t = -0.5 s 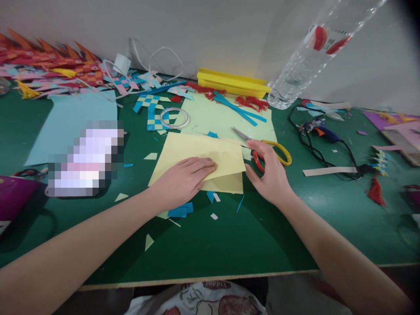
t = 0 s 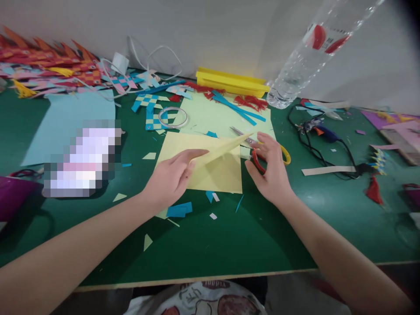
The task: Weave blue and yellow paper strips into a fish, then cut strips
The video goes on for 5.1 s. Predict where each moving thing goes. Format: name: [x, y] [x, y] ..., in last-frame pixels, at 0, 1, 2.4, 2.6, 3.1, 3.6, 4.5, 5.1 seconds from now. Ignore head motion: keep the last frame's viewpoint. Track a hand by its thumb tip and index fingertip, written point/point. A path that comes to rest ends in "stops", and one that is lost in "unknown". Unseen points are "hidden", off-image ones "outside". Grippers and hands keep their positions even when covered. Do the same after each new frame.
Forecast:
pale yellow paper sheet: [220, 151] [210, 157] [201, 169] [195, 164] [194, 158] [195, 157] [212, 143] [212, 141]
left hand: [193, 162]/[204, 153] [190, 150]/[194, 153] [195, 154]/[198, 161] [190, 147]/[202, 151] [190, 147]/[196, 148] [190, 151]/[194, 139] [204, 162]/[200, 167] [206, 166]/[202, 175]
right hand: [249, 164]/[256, 138] [249, 161]/[250, 142] [221, 200]/[211, 164] [206, 199]/[194, 162] [199, 172]/[193, 165] [201, 168]/[212, 138] [210, 157]/[210, 142] [210, 156]/[211, 143]

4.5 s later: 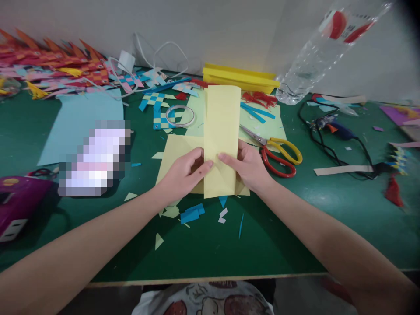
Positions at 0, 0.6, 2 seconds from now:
left hand: [213, 162]/[208, 167] [215, 165]/[211, 174] [217, 166]/[210, 177]

